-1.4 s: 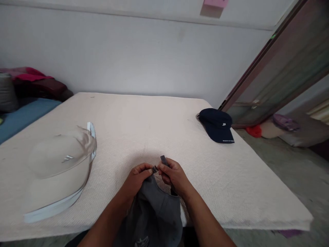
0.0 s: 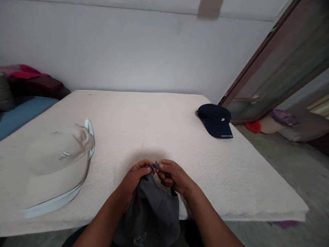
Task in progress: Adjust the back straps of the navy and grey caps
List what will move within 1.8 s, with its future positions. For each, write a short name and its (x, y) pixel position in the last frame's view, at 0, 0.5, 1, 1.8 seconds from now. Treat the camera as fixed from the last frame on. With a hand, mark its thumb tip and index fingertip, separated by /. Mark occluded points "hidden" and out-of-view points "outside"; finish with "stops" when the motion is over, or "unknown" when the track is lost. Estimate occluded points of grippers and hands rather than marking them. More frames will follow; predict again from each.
right hand: (158, 165)/(159, 170) (158, 163)/(158, 169) (157, 166)/(159, 172) (159, 173)/(159, 177)

